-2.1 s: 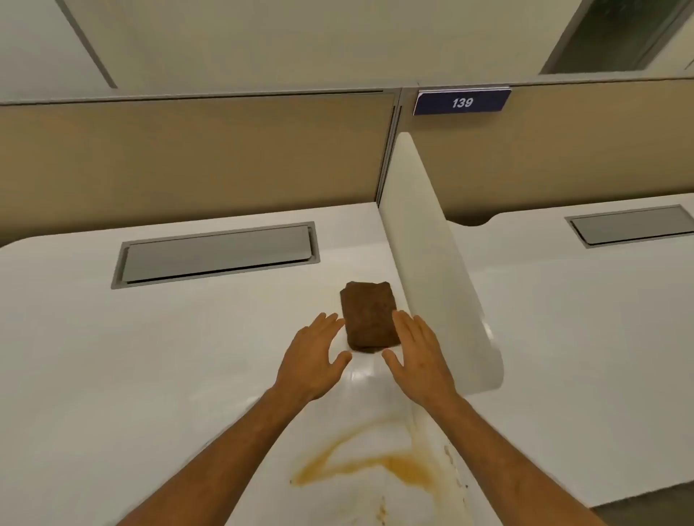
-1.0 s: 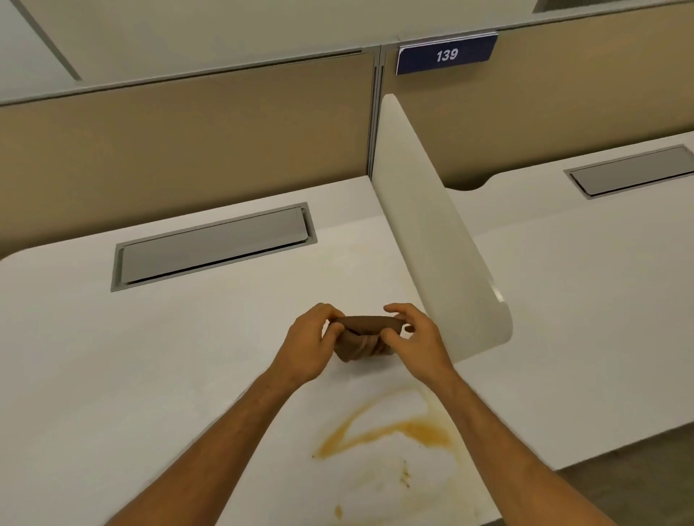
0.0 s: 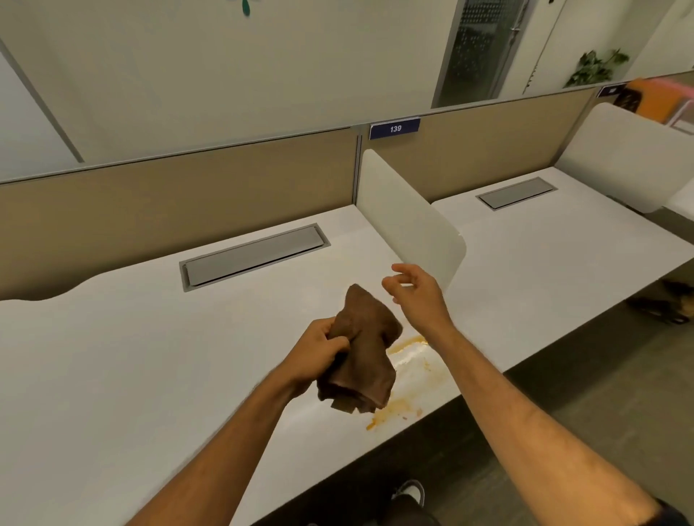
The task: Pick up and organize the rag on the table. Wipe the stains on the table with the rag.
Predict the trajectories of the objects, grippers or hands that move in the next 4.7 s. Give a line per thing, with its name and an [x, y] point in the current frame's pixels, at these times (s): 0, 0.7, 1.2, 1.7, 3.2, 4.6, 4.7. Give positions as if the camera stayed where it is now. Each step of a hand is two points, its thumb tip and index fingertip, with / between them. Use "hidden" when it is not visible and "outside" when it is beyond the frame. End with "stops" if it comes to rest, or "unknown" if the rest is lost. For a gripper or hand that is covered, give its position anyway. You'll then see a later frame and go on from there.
brown rag: [362, 350] [340, 372] [384, 391] [387, 391] [365, 375] [424, 392] [418, 391]
left hand: [344, 341]/[356, 341] [334, 347]/[343, 344] [373, 366]/[366, 361] [380, 361]/[383, 354] [369, 345]/[371, 337] [336, 394]/[325, 364] [336, 394]/[326, 365]
right hand: [381, 285]/[386, 270] [338, 365]/[336, 341] [392, 356]/[382, 354] [410, 352]/[386, 363] [370, 394]/[375, 348] [415, 403]/[433, 370] [413, 401]/[427, 371]

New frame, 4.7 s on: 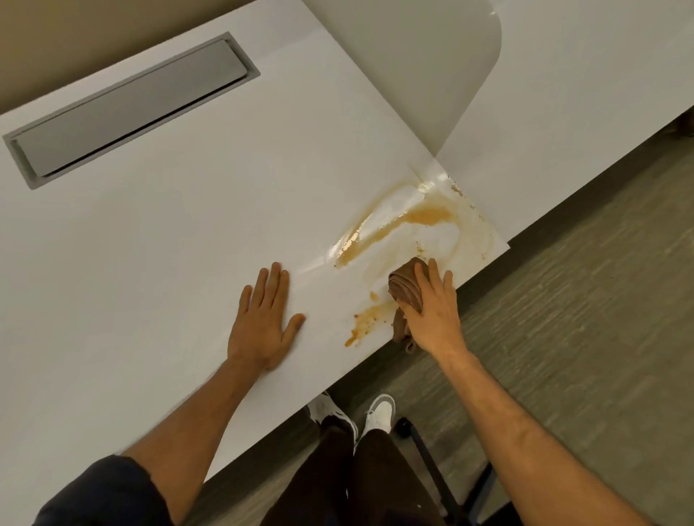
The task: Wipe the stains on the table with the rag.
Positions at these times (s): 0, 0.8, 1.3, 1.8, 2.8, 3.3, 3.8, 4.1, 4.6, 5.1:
brown rag: [409, 291] [399, 286] [367, 318] [399, 315] [336, 382] [367, 283] [327, 263] [319, 313] [358, 370] [348, 244]
left hand: [300, 311]/[280, 273] [300, 312]/[281, 271] [300, 311]/[281, 271] [299, 309]/[281, 270] [298, 312]/[281, 272] [300, 310]/[282, 271] [294, 310]/[280, 272] [285, 307]/[278, 273] stops
right hand: [402, 302]/[421, 262] [392, 300]/[405, 267] [360, 334]/[365, 306] [386, 308]/[396, 284] [334, 390]/[320, 349] [362, 286]/[380, 255] [329, 260]/[328, 228] [319, 317]/[307, 290] [362, 360]/[344, 354] [338, 228]/[344, 219]

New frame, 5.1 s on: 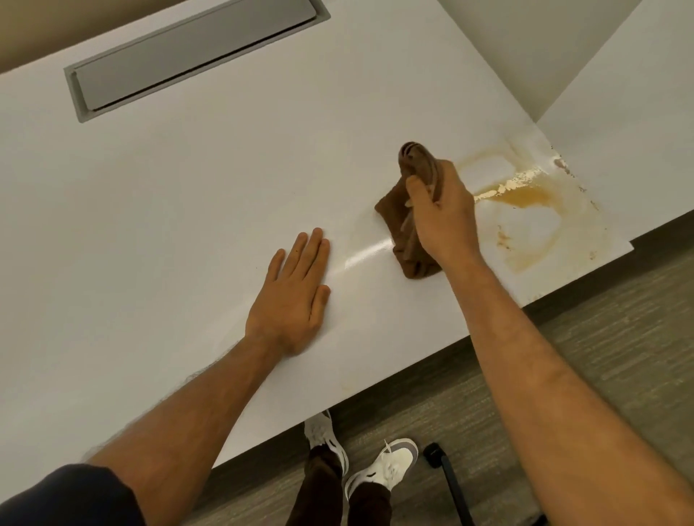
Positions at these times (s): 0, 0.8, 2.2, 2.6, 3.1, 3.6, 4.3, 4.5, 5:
brown rag: [411, 213] [363, 292] [590, 264] [497, 305] [477, 340] [516, 264] [514, 219] [501, 212] [449, 199]
left hand: [323, 283]/[320, 239] [302, 279]/[296, 238] [310, 280]/[298, 242] [309, 279]/[298, 241] [308, 282]/[298, 241] [313, 282]/[299, 243] [337, 268]/[306, 235] [353, 276]/[327, 230] [359, 276]/[331, 229]
right hand: [402, 189]/[410, 180] [328, 329]/[330, 285] [577, 278]/[600, 239] [486, 329]/[504, 288] [462, 327]/[494, 287] [496, 284]/[521, 245] [481, 234]/[530, 192] [489, 230]/[512, 186] [453, 221]/[440, 179]

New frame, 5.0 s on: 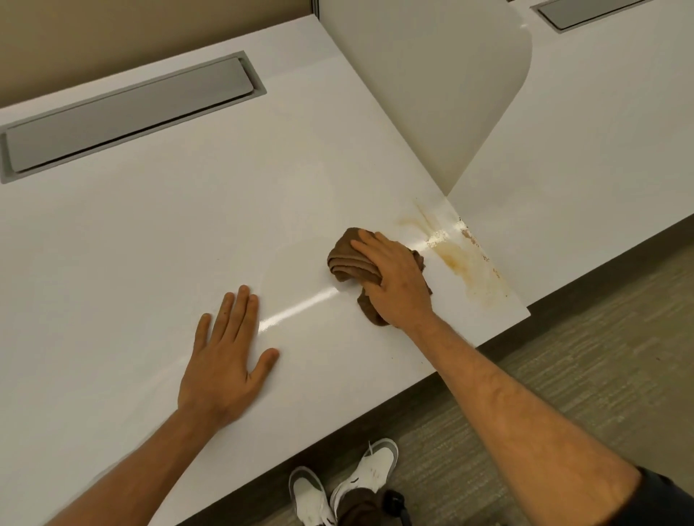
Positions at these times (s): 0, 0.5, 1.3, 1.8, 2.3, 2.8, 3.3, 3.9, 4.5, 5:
brown rag: [365, 267] [365, 348] [367, 229] [340, 266] [335, 377] [410, 286] [295, 259] [310, 376] [425, 302] [310, 358]
left hand: [272, 346]/[250, 296] [272, 345]/[250, 296] [271, 342]/[249, 295] [270, 343]/[248, 294] [266, 341]/[247, 293] [267, 342]/[242, 293] [262, 337]/[222, 291] [249, 339]/[220, 293] [261, 338]/[234, 291] [254, 332]/[234, 296]
right hand: [371, 287]/[357, 248] [374, 359]/[360, 317] [346, 248]/[364, 208] [336, 290]/[330, 250] [330, 405]/[327, 363] [389, 294]/[426, 262] [283, 284]/[291, 240] [315, 408]/[308, 361] [397, 320]/[442, 283] [307, 373]/[309, 336]

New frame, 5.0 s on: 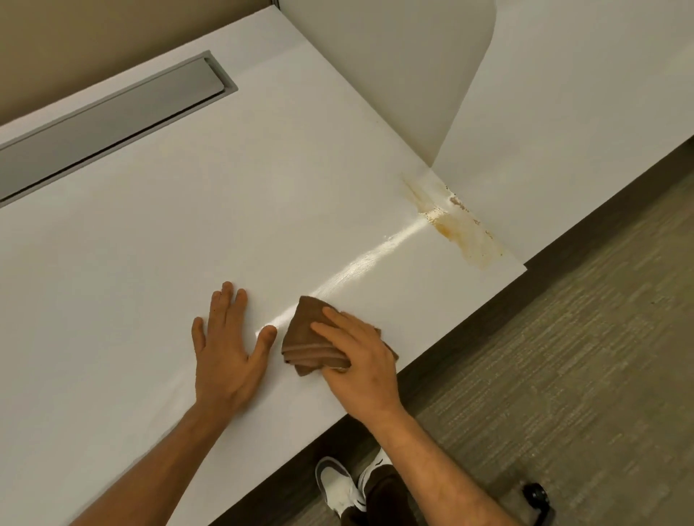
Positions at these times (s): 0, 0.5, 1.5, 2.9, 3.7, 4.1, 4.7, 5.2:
brown rag: [323, 338] [453, 242] [403, 159] [441, 304] [415, 285] [475, 228] [429, 202] [366, 325]
left hand: [265, 321]/[239, 291] [335, 266]/[308, 228] [338, 264]/[312, 226] [313, 271]/[303, 230] stops
right hand: [322, 353]/[319, 318] [446, 257]/[468, 222] [410, 182]/[416, 140] [444, 307]/[437, 276] [421, 303]/[416, 266] [480, 235]/[495, 207] [442, 211]/[431, 185] [370, 335]/[358, 304]

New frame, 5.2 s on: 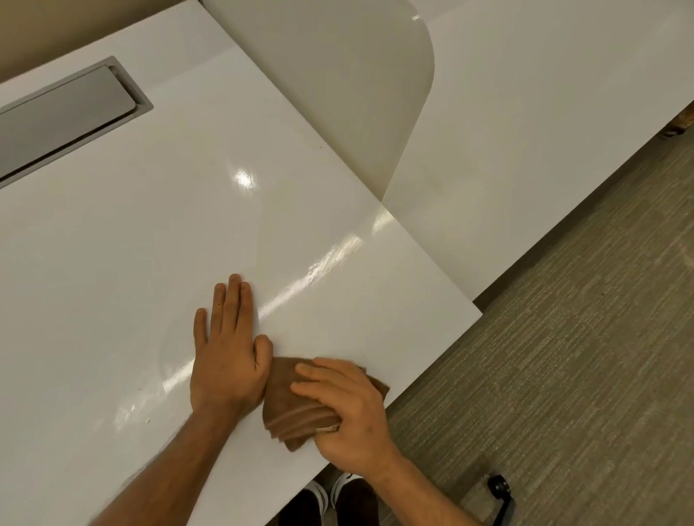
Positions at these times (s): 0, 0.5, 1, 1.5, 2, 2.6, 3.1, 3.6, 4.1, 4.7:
brown rag: [307, 400] [362, 233] [262, 231] [336, 408] [417, 265] [373, 320] [232, 481] [301, 369] [129, 420] [300, 458]
left hand: [254, 335]/[239, 285] [256, 335]/[240, 285] [252, 335]/[239, 283] [246, 335]/[235, 284] [247, 335]/[237, 285] [250, 330]/[239, 282] [165, 376]/[167, 333] [88, 502]/[73, 438] [68, 515]/[61, 443] [216, 466]/[226, 381]
right hand: [312, 411]/[297, 377] [348, 241]/[379, 206] [274, 254]/[253, 220] [350, 413]/[326, 402] [406, 276]/[428, 237] [364, 342]/[378, 299] [238, 491]/[229, 448] [273, 382]/[321, 336] [135, 457]/[109, 398] [306, 476]/[294, 437]

